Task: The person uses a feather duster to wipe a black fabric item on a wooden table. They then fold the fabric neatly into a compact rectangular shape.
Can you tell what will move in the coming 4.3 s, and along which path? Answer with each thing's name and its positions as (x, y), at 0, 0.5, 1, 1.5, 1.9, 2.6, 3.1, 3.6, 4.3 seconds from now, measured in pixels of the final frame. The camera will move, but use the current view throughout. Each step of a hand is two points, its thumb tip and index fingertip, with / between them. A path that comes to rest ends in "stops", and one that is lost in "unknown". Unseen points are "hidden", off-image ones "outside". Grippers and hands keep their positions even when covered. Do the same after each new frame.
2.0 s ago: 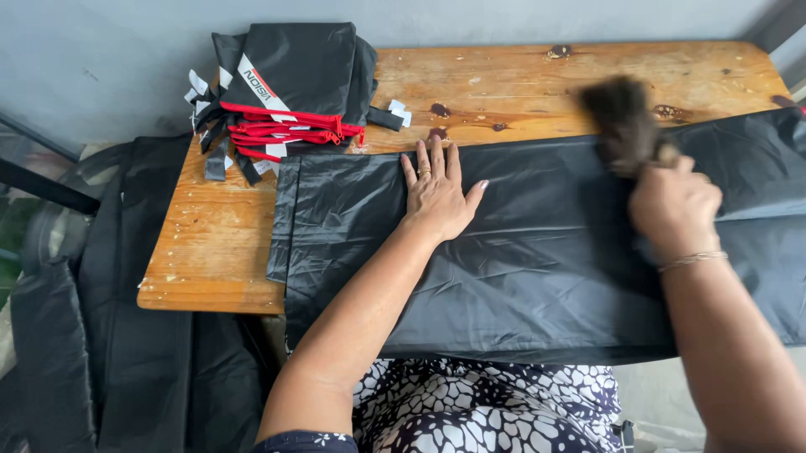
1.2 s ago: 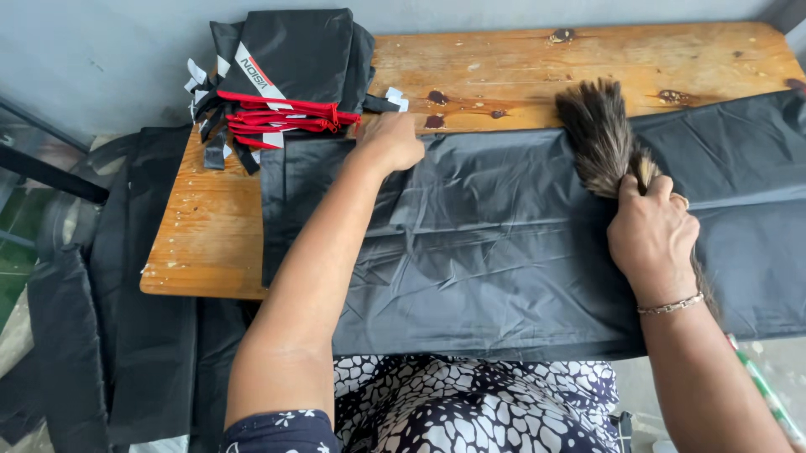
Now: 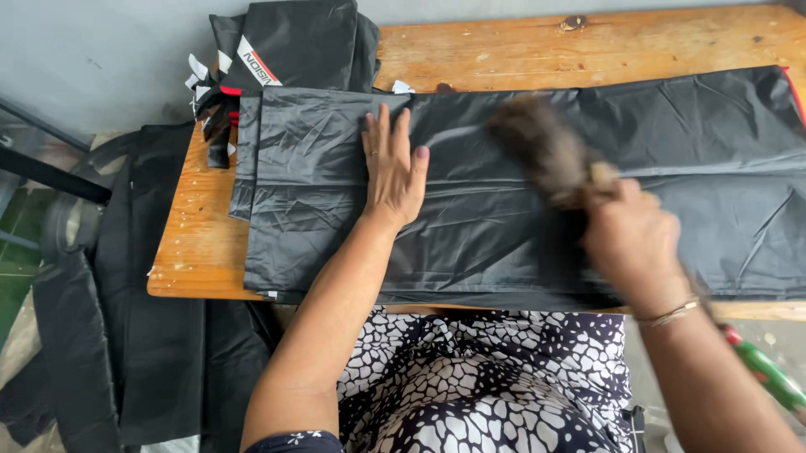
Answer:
feather duster with green handle: (617, 226) (527, 249) (628, 188) (688, 166) (575, 233) (592, 238) (608, 247) (511, 254) (502, 207)
left hand: (425, 149)/(405, 110) (455, 166)/(425, 123) (453, 217)/(468, 183) (483, 226)/(467, 182) (493, 233)/(462, 181) (457, 259)/(461, 265) (470, 323)/(465, 269) (480, 302)/(460, 265) (450, 242)/(426, 218)
right hand: (600, 211)/(594, 195) (494, 229)/(482, 203) (619, 170)/(623, 161) (676, 154)/(675, 146) (547, 225)/(526, 197) (565, 223)/(539, 195) (573, 234)/(553, 212) (474, 243)/(455, 223) (445, 201)/(425, 189)

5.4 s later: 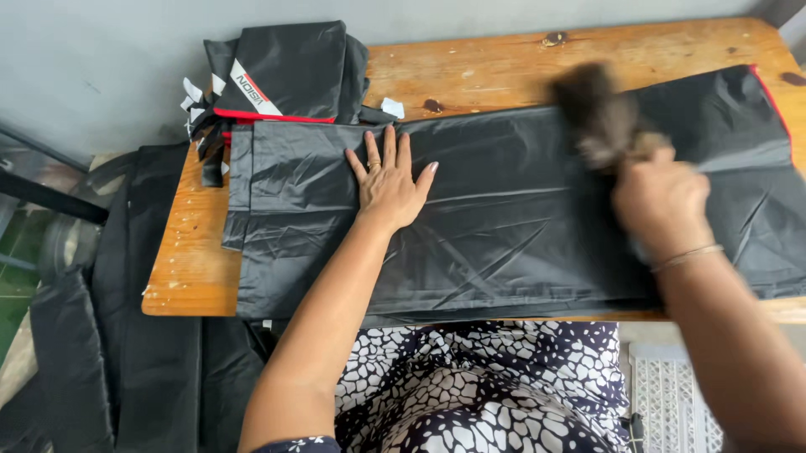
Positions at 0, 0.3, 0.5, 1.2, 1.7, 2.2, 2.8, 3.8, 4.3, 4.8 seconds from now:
feather duster with green handle: (645, 189) (645, 183) (526, 225) (536, 245) (676, 186) (583, 219) (525, 263) (562, 208) (653, 180) (718, 178)
long black fabric with red trim: (516, 208) (514, 210) (514, 211) (516, 213) (517, 207) (518, 211) (517, 210) (520, 210) (513, 236) (506, 237)
left hand: (433, 164)/(403, 134) (433, 165)/(403, 136) (428, 165)/(407, 143) (422, 169)/(403, 139) (426, 156)/(400, 131) (410, 151)/(386, 123) (469, 165)/(423, 139) (472, 206)/(440, 167) (468, 199)/(431, 174) (476, 184)/(444, 146)
right hand: (636, 170)/(647, 175) (637, 177)/(637, 166) (503, 210)/(492, 185) (501, 233)/(487, 212) (665, 182)/(663, 175) (559, 209)/(544, 184) (496, 250)/(487, 223) (530, 192)/(524, 175) (650, 172)/(649, 136) (712, 166)/(713, 170)

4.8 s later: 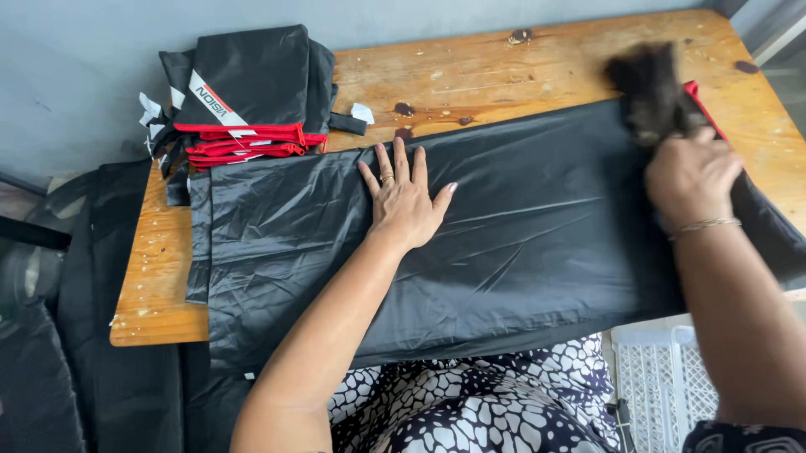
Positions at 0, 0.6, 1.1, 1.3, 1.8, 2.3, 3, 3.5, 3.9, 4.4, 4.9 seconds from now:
feather duster with green handle: (683, 164) (611, 173) (646, 127) (565, 110) (506, 102) stops
long black fabric with red trim: (485, 235) (488, 235) (483, 235) (484, 234) (481, 240) (489, 246) (428, 274) (403, 282) (389, 285) stops
left hand: (452, 184)/(418, 148) (451, 186)/(419, 148) (455, 186)/(421, 148) (456, 188)/(420, 149) (455, 191)/(420, 154) (450, 205)/(422, 165) (436, 225)/(418, 179) (490, 214)/(468, 174) (469, 212)/(449, 174) (464, 212)/(446, 170) (488, 212)/(480, 168)
right hand: (677, 153)/(678, 156) (599, 164)/(594, 163) (622, 128)/(619, 116) (524, 113)/(519, 105) (462, 119)/(450, 89) (579, 161)/(603, 120) (490, 216)/(512, 174) (534, 185)/(539, 152) (548, 138)/(558, 133) (542, 135)/(571, 138) (475, 210)/(491, 162)

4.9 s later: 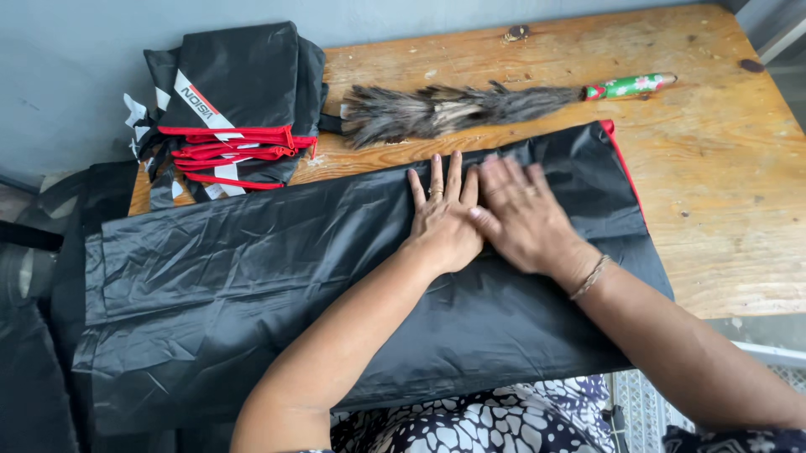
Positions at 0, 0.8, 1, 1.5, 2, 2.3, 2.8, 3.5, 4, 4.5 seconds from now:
long black fabric with red trim: (380, 287) (376, 285) (377, 286) (378, 288) (496, 265) (539, 259) (562, 254) (579, 258) stops
left hand: (481, 217)/(473, 171) (490, 207)/(473, 164) (485, 210)/(474, 169) (490, 212)/(474, 167) (466, 218)/(448, 173) (476, 210)/(464, 172) (428, 204)/(408, 166) (380, 185)/(341, 164) (368, 194)/(343, 164) (472, 192)/(452, 156)
right hand: (468, 214)/(484, 165) (567, 142)/(617, 116) (469, 203)/(502, 150) (482, 205)/(520, 143) (588, 198)/(596, 150) (478, 203)/(485, 159) (547, 182)/(594, 140) (459, 211)/(464, 161) (467, 210)/(472, 161) (468, 208)/(476, 162)

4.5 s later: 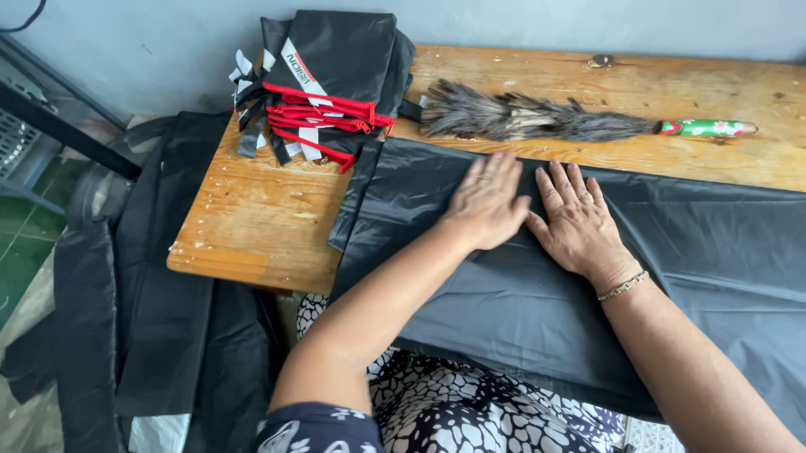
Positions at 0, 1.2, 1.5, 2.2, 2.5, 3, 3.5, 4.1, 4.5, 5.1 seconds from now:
long black fabric with red trim: (630, 287) (613, 287) (582, 284) (579, 291) (565, 293) (552, 283) (554, 291) (572, 242) stops
left hand: (532, 200)/(517, 164) (516, 205)/(496, 167) (475, 211)/(460, 172) (536, 248)/(525, 200) (518, 249)/(503, 206) (502, 227)/(477, 185) (456, 206)/(451, 192) (522, 217)/(504, 165) (544, 254)/(529, 225) (535, 313)/(531, 229)
right hand: (523, 215)/(539, 174) (508, 221)/(524, 178) (587, 217)/(604, 178) (583, 229)/(607, 188) (561, 234)/(586, 193) (554, 208)/(580, 171) (591, 203)/(587, 185) (555, 246)/(560, 198) (542, 357)/(513, 277) (552, 259)/(556, 249)

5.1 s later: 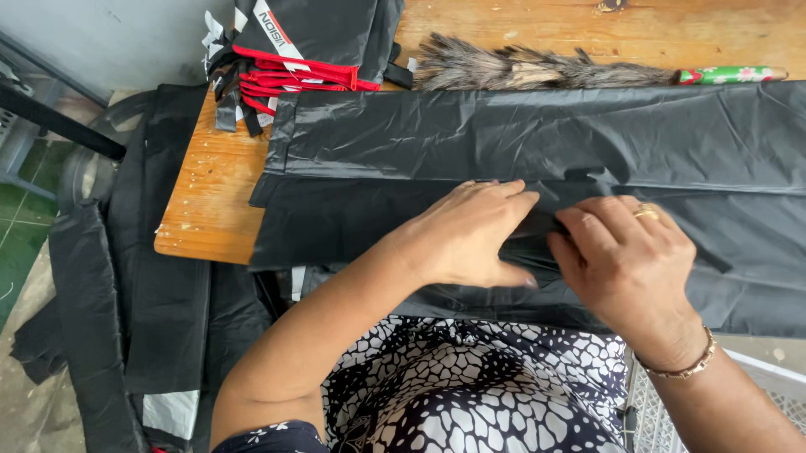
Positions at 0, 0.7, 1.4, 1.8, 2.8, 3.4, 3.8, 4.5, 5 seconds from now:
long black fabric with red trim: (579, 208) (574, 193) (575, 192) (576, 196) (569, 200) (564, 195) (566, 187) (568, 186) (551, 183)
left hand: (538, 287)/(534, 196) (495, 270)/(512, 252) (505, 280)/(526, 225) (535, 271)/(515, 268) (518, 274)/(502, 220) (526, 311)/(525, 251) (572, 336)/(565, 298) (532, 283)/(526, 250) (515, 309)/(504, 271)
right hand: (556, 228)/(560, 218) (510, 272)/(533, 264) (513, 300)/(515, 291) (527, 244)/(523, 203) (549, 249)/(569, 197) (550, 291)/(532, 254) (587, 215)/(569, 200) (559, 273)/(537, 250) (510, 275)/(510, 246)

